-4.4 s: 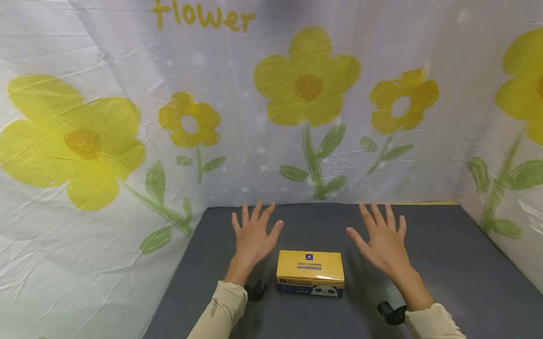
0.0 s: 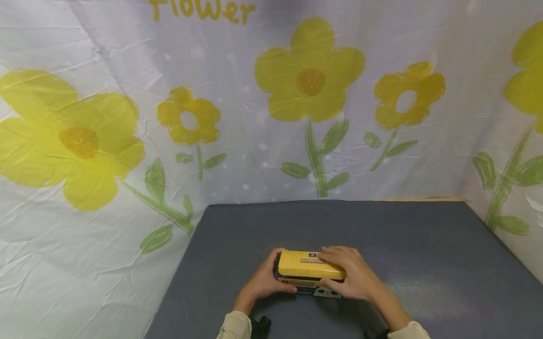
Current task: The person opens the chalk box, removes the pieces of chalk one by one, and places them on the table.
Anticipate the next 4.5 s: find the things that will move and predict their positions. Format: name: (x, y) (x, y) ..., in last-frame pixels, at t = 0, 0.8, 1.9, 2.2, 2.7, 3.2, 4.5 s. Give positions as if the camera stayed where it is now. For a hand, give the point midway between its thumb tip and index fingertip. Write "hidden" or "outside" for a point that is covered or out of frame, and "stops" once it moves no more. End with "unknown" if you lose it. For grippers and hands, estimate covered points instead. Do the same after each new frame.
right hand: (313, 266) (339, 275) (335, 248) (334, 242) (333, 239) (332, 239) (338, 251)

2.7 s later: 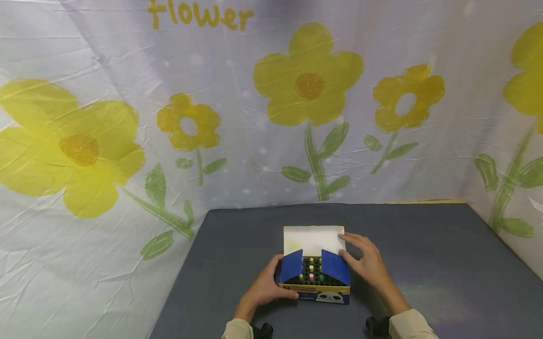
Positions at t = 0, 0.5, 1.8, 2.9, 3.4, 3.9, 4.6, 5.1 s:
left hand: (289, 272) (289, 272) (284, 267) (289, 255) (271, 255) (265, 269) (276, 275) (271, 275)
right hand: (335, 244) (334, 243) (339, 256) (327, 256) (348, 258) (358, 274) (343, 276) (351, 272)

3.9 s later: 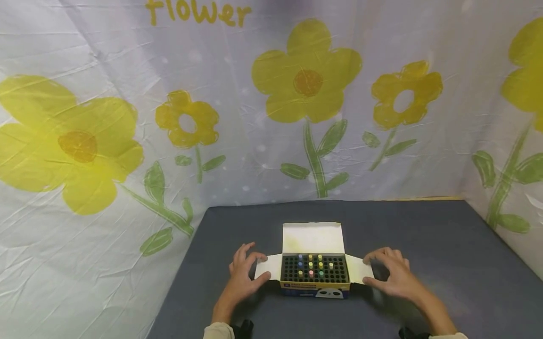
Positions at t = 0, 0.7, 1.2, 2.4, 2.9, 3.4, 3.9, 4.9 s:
pale yellow-green chalk stick: (331, 266) (331, 266) (331, 266) (331, 266) (331, 266) (329, 265) (329, 261) (362, 265)
left hand: (264, 265) (275, 271) (270, 271) (285, 261) stops
right hand: (356, 270) (341, 271) (349, 267) (326, 263) (322, 264) (322, 264) (321, 254) (354, 249)

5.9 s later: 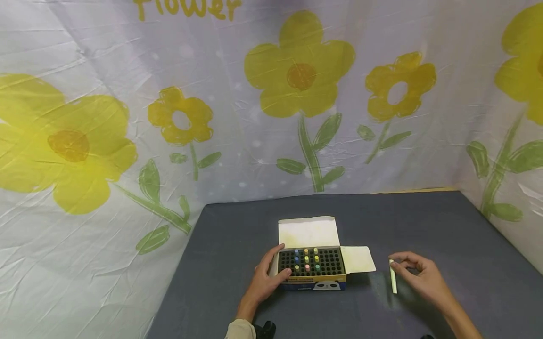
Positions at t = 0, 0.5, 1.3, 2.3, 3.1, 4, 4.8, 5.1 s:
pale yellow-green chalk stick: (393, 277) (390, 287) (389, 294) (388, 287) stops
right hand: (385, 260) (378, 271) (373, 280) (363, 255) (318, 263) (311, 268) (310, 263) (311, 254)

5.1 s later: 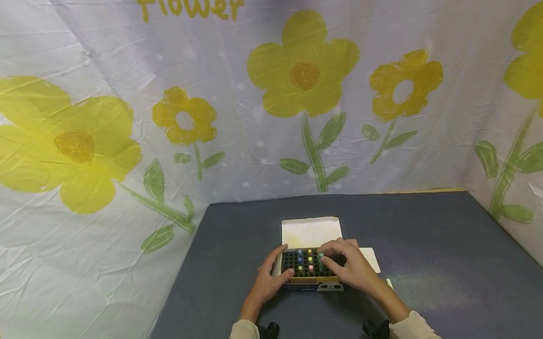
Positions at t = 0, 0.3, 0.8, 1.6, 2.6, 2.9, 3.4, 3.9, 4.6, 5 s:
teal green chalk stick: (322, 264) (326, 262) (340, 262) (386, 268) (406, 293) stops
right hand: (315, 255) (319, 249) (334, 247) (378, 252) (394, 275) (391, 278) (389, 279) (389, 278) (357, 252) (327, 254)

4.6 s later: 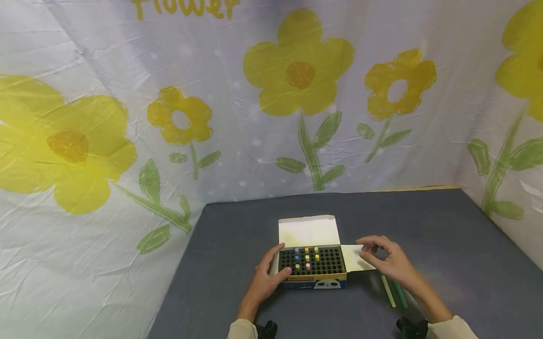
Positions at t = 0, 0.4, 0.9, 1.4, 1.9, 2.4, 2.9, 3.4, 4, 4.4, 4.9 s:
bright yellow chalk stick: (317, 258) (317, 258) (317, 258) (317, 258) (316, 258) (316, 257) (316, 255) (317, 253) (329, 252) (346, 253) (371, 258)
right hand: (353, 249) (324, 252) (312, 258) (311, 257) (310, 257) (309, 255) (308, 250) (311, 242) (323, 239) (338, 238) (360, 242)

